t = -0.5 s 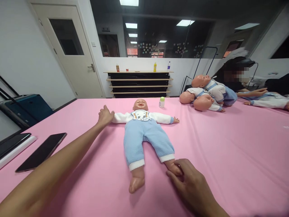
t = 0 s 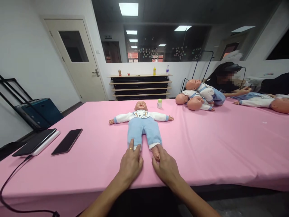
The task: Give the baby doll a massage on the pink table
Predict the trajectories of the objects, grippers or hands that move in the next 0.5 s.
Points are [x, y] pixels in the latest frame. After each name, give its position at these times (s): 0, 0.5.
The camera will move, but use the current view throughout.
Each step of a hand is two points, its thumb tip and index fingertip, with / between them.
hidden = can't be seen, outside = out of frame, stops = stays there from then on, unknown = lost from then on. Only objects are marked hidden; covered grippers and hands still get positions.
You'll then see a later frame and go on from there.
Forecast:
left hand: [139, 157]/[140, 144] [134, 160]/[134, 147]
right hand: [158, 156]/[158, 146] [155, 162]/[155, 147]

